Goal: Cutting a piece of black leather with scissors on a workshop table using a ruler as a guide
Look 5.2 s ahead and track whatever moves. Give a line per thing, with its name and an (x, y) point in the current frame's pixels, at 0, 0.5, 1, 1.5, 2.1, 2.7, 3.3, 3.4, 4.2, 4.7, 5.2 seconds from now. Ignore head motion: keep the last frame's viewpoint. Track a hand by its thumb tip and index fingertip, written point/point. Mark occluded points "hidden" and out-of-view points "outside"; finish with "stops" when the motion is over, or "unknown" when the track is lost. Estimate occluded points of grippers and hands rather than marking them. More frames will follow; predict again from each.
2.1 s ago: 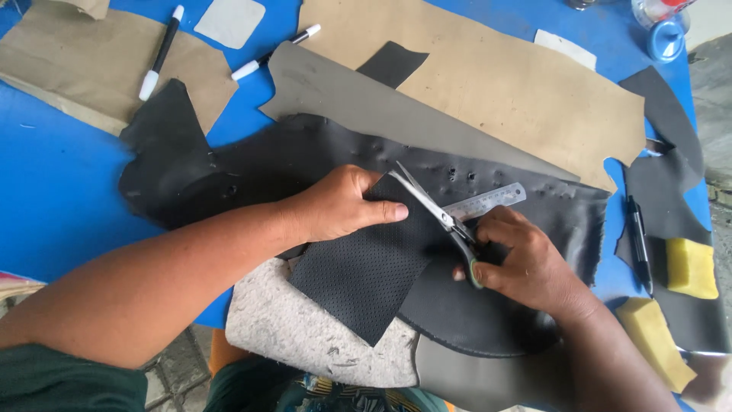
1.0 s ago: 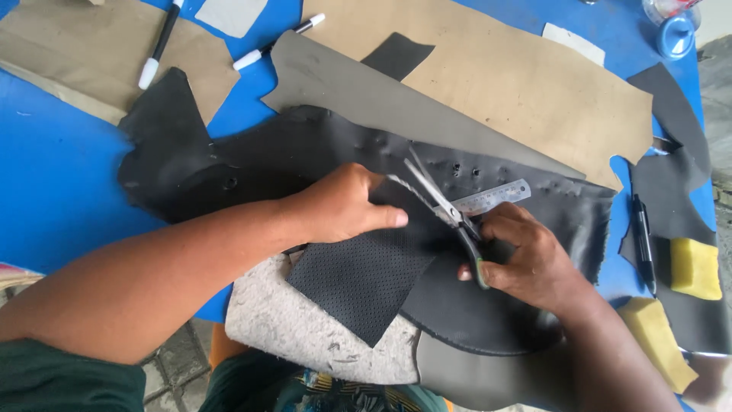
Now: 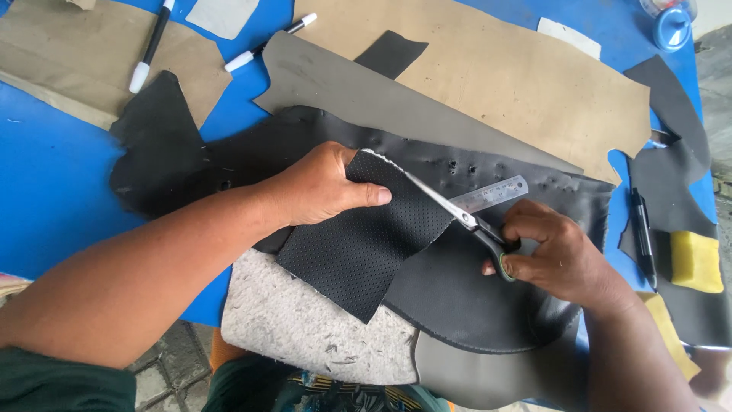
black-handled scissors: (468, 221) (459, 217) (455, 219) (444, 216) (498, 175) (466, 203) (458, 218) (456, 219) (447, 221) stops
perforated black leather piece: (364, 238) (367, 247) (365, 254) (364, 260) (376, 209) (368, 258) (371, 243) (378, 240) (390, 236) (389, 237) (389, 245)
left hand: (387, 196)/(391, 190) (393, 203)/(404, 183) (391, 209)/(400, 194) (401, 216)/(407, 202) (346, 156)/(382, 125) (353, 230)/(352, 214) (372, 189)/(387, 168) (377, 191)/(404, 168) (390, 193)/(405, 171) (395, 195)/(415, 177) (395, 201)/(416, 182)
right hand: (491, 267)/(514, 254) (478, 261)/(491, 246) (470, 274)/(488, 245) (461, 258)/(481, 243) (485, 234)/(500, 225) (463, 255)/(487, 236) (463, 277)/(486, 249) (460, 278)/(485, 249) (449, 274)/(474, 249) (447, 266)/(471, 251) (440, 275)/(469, 248)

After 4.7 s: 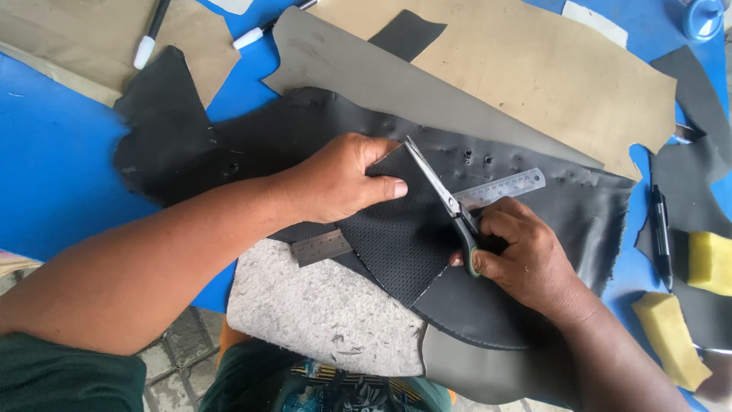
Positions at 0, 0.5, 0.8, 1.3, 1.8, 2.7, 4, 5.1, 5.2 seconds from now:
black-handled scissors: (454, 208) (453, 210) (455, 207) (474, 188) (474, 214) (469, 213) (455, 212) (462, 217) (464, 211)
perforated black leather piece: (400, 227) (399, 234) (399, 232) (381, 241) (355, 216) (362, 210) (366, 244) (367, 238) (368, 236)
left hand: (408, 182)/(430, 165) (408, 189)/(431, 170) (406, 190)/(420, 174) (400, 217)/(437, 172) (385, 187)/(387, 178) (396, 164)/(401, 169) (408, 197)/(414, 198) (405, 201)/(407, 194) (402, 194)/(402, 189)
right hand: (458, 258)/(482, 243) (450, 267)/(481, 240) (452, 259)/(483, 236) (468, 245)/(494, 236) (480, 274)/(498, 244) (478, 268)/(511, 258) (464, 260)/(489, 248) (472, 270)/(494, 259) (475, 259)/(490, 250)

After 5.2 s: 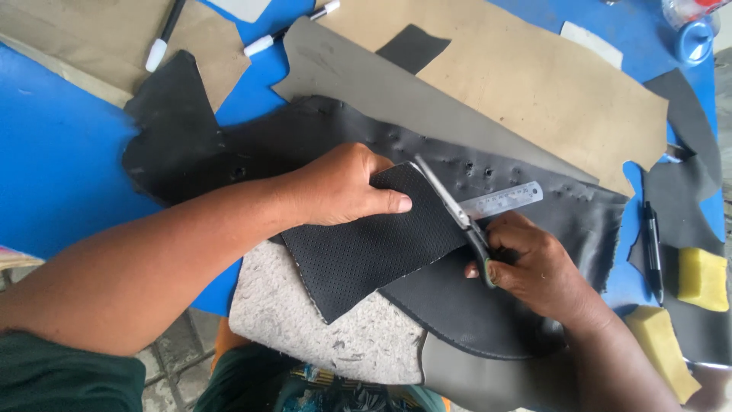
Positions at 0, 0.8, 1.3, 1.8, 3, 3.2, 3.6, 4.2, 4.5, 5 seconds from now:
black-handled scissors: (464, 221) (469, 228) (476, 221) (473, 226) (460, 215) (478, 220) (474, 228) (472, 221) (484, 202) (468, 207)
perforated black leather piece: (371, 243) (364, 232) (372, 230) (370, 229) (363, 252) (365, 221) (358, 222) (367, 223) (381, 206) (354, 213)
left hand: (406, 202)/(406, 197) (403, 188)/(403, 183) (402, 187)/(403, 183) (403, 181)/(406, 181) (416, 211)/(414, 207) (397, 177)/(392, 179) (396, 176)/(412, 162) (398, 181)/(404, 176) (392, 134)/(405, 134) (370, 168)/(332, 165)
right hand: (475, 268)/(489, 260) (479, 287)/(503, 260) (480, 277)/(500, 261) (479, 285)/(501, 261) (460, 269)/(482, 256) (485, 281)/(505, 257) (488, 283)/(518, 270) (481, 280)/(502, 254) (479, 254)/(499, 247) (470, 258)/(492, 249)

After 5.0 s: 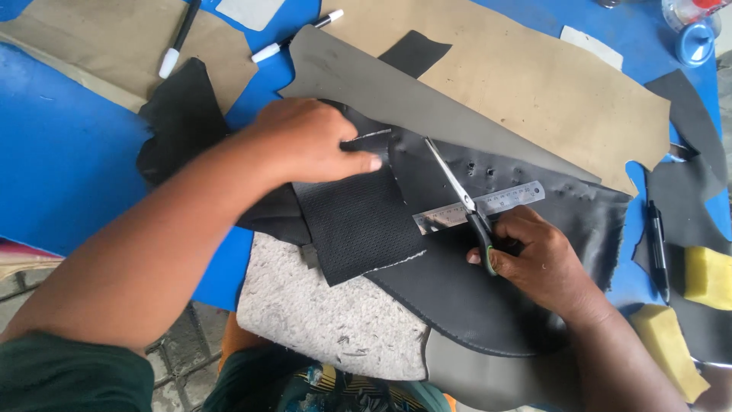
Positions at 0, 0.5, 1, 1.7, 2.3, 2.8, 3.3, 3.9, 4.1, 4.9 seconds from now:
black-handled scissors: (470, 206) (466, 212) (460, 220) (462, 220) (458, 217) (456, 218) (470, 205) (472, 208) (470, 214) (463, 218)
perforated black leather piece: (357, 212) (389, 233) (399, 230) (405, 234) (404, 242) (404, 250) (366, 233) (360, 201) (365, 201) (373, 219)
left hand: (372, 167)/(336, 165) (394, 180)/(398, 165) (403, 179)/(404, 166) (413, 175)/(412, 172) (415, 186)/(412, 186) (414, 193)/(409, 194) (357, 166)/(379, 118) (388, 163)/(391, 165) (392, 159)/(387, 162) (410, 174)/(417, 171)
right hand: (472, 257)/(494, 247) (460, 264)/(487, 238) (470, 272)/(490, 254) (466, 269)/(488, 256) (464, 268)/(488, 255) (456, 273)/(485, 254) (467, 252)/(494, 245) (463, 265)/(491, 245) (463, 269)/(490, 245) (459, 268)/(484, 264)

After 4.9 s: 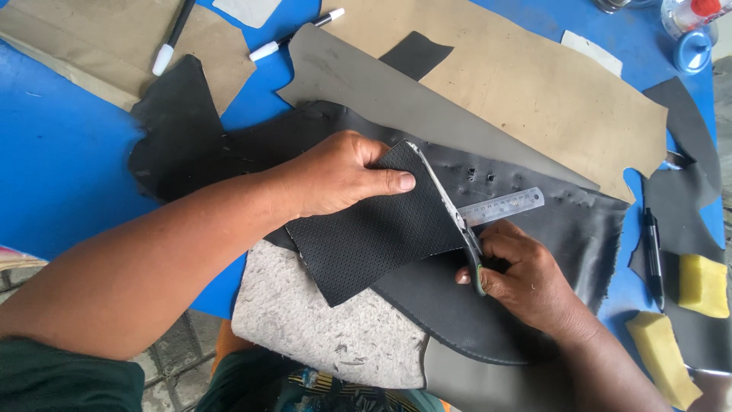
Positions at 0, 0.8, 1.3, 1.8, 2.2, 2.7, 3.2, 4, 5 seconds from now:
black-handled scissors: (461, 224) (455, 226) (455, 225) (450, 230) (461, 229) (455, 229) (451, 226) (469, 222) (472, 214)
perforated black leather piece: (372, 227) (367, 239) (365, 242) (363, 247) (364, 247) (365, 245) (364, 247) (369, 222) (382, 210)
left hand: (411, 181)/(417, 178) (405, 199)/(410, 195) (415, 186)/(418, 191) (425, 199)/(427, 204) (418, 194)/(426, 197) (419, 191)/(425, 192) (412, 232)/(419, 205) (410, 170)/(413, 169) (373, 175)/(401, 140)
right hand: (458, 275)/(482, 270) (452, 280)/(480, 270) (452, 281)/(480, 270) (445, 289)/(478, 269) (452, 289)/(480, 268) (456, 291)/(480, 268) (457, 275)/(479, 265) (474, 271)/(493, 266) (469, 271)/(494, 245)

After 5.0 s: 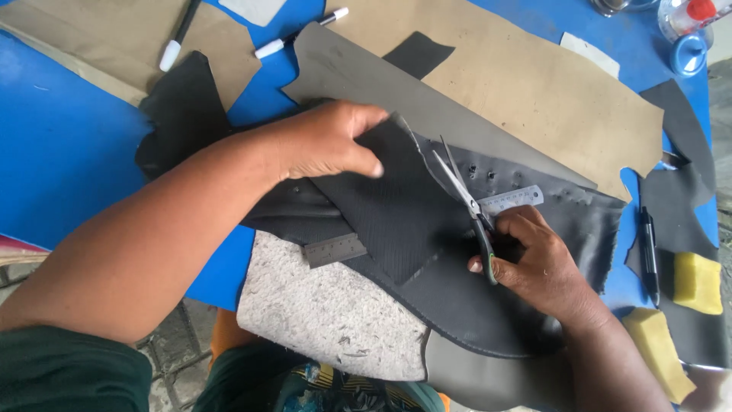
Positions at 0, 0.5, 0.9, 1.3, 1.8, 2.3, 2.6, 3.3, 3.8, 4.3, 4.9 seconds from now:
black-handled scissors: (475, 209) (465, 220) (460, 216) (459, 215) (452, 222) (450, 220) (451, 218) (448, 218) (470, 223) (467, 218) (475, 210)
perforated black leather piece: (387, 204) (402, 225) (399, 225) (397, 232) (399, 236) (399, 242) (401, 244) (397, 238) (394, 226) (390, 223) (372, 225)
left hand: (378, 169)/(406, 135) (410, 184)/(416, 174) (412, 185)/(415, 176) (423, 194)/(426, 184) (425, 187)/(429, 193) (416, 199)/(415, 205) (419, 200)/(410, 209) (417, 212)/(411, 195) (399, 193)/(390, 194) (395, 193)/(373, 193) (393, 207)/(424, 177)
right hand: (471, 265)/(496, 241) (468, 271)/(491, 254) (459, 265)/(482, 255) (454, 269)/(481, 255) (451, 277)/(476, 260) (447, 271)/(474, 261) (451, 270)/(477, 261) (458, 262)/(478, 249) (481, 283)/(496, 245) (485, 261)/(509, 250) (473, 263)/(496, 240)

